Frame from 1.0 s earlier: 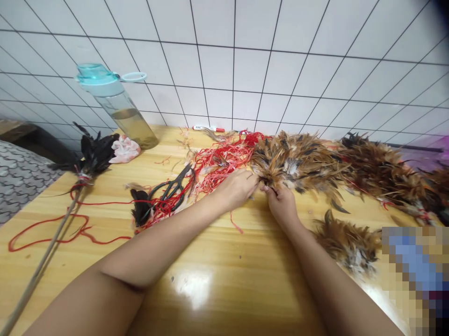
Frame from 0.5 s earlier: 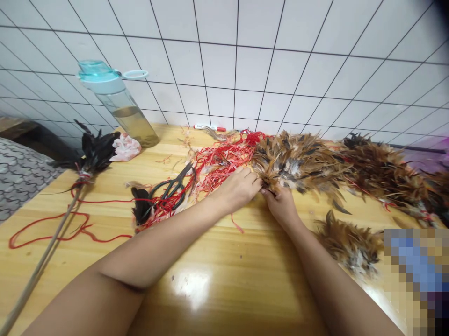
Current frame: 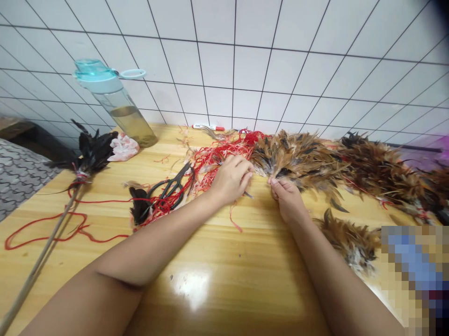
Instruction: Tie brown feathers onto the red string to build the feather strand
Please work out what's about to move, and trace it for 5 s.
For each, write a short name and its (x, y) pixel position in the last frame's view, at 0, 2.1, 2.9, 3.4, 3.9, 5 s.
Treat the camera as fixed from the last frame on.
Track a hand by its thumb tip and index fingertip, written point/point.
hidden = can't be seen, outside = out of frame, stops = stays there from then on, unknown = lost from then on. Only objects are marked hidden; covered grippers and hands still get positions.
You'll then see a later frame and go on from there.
small bunch of brown feathers: hidden hidden (264, 180) (259, 179) (253, 172) (260, 175)
left hand: (251, 173)/(253, 174) (252, 172)/(255, 172) (264, 189)/(262, 192) (265, 189)/(260, 190) (261, 182)/(253, 183) (269, 189)/(260, 190)

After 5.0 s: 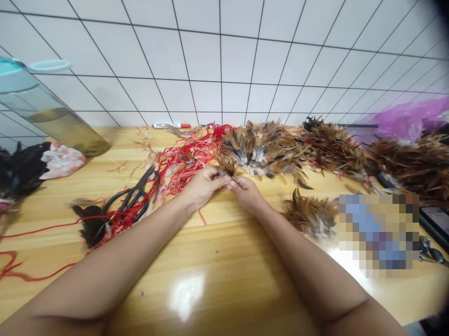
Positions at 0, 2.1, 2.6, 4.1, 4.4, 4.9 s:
small bunch of brown feathers: (227, 167) hidden (241, 161) (246, 158) stops
left hand: (236, 180)/(229, 182) (230, 170)/(226, 169) (231, 176)/(233, 175) (221, 174)/(220, 176) (222, 180)/(222, 181) (224, 180)/(230, 175)

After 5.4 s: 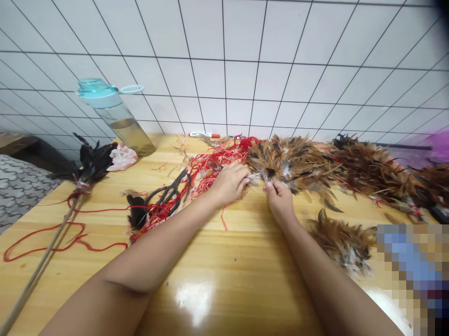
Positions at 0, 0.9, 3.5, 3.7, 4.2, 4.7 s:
small bunch of brown feathers: (269, 172) (268, 171) (266, 171) (264, 175) (262, 175) (258, 176)
left hand: (248, 179)/(249, 181) (252, 188)/(254, 194) (255, 179)/(252, 179) (258, 184)/(256, 183) (256, 186)/(255, 186) (261, 188)/(252, 192)
right hand: (268, 183)/(265, 190) (267, 184)/(263, 191) (265, 184)/(261, 191) (261, 186)/(259, 193) (257, 188)/(253, 195) (254, 191)/(251, 198)

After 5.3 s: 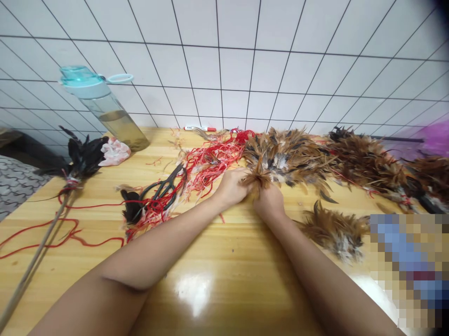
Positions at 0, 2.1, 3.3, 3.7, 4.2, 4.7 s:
small bunch of brown feathers: (257, 177) (263, 165) (260, 164) (252, 170) (244, 163) (242, 162)
left hand: (253, 182)/(256, 184) (252, 177)/(253, 178) (260, 176)/(258, 182) (259, 185)/(254, 185) (250, 170)/(248, 171) (252, 172)/(247, 177)

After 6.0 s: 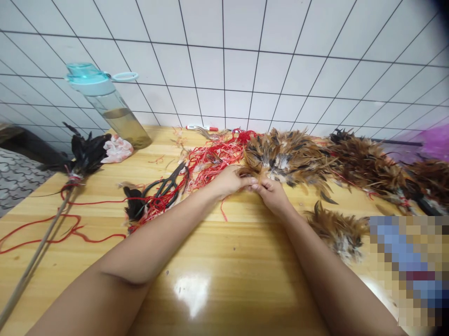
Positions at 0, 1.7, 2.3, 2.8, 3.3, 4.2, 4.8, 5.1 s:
small bunch of brown feathers: (253, 171) (255, 170) (265, 169) (239, 186) (263, 170) (261, 169) (248, 187) (258, 167)
left hand: (261, 182)/(259, 178) (247, 176)/(249, 180) (258, 187)/(257, 191) (242, 169)/(243, 172) (262, 187)/(262, 192) (261, 185)/(260, 189) (249, 181)/(250, 186) (252, 177)/(249, 179)

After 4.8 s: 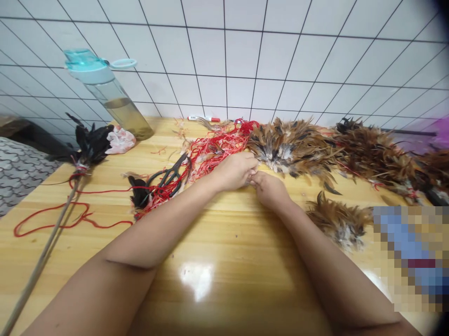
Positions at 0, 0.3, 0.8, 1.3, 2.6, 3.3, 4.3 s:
small bunch of brown feathers: (250, 177) (261, 157) (266, 155) stops
left hand: (252, 171)/(252, 176) (255, 166)/(252, 169) (259, 170)/(256, 172) (260, 164)/(261, 165) (265, 169)/(267, 167) (262, 166)/(263, 165) (260, 170)/(260, 168)
right hand: (255, 182)/(252, 188) (256, 170)/(259, 180) (259, 170)/(264, 172) (257, 171)/(262, 173) (259, 168)/(263, 174) stops

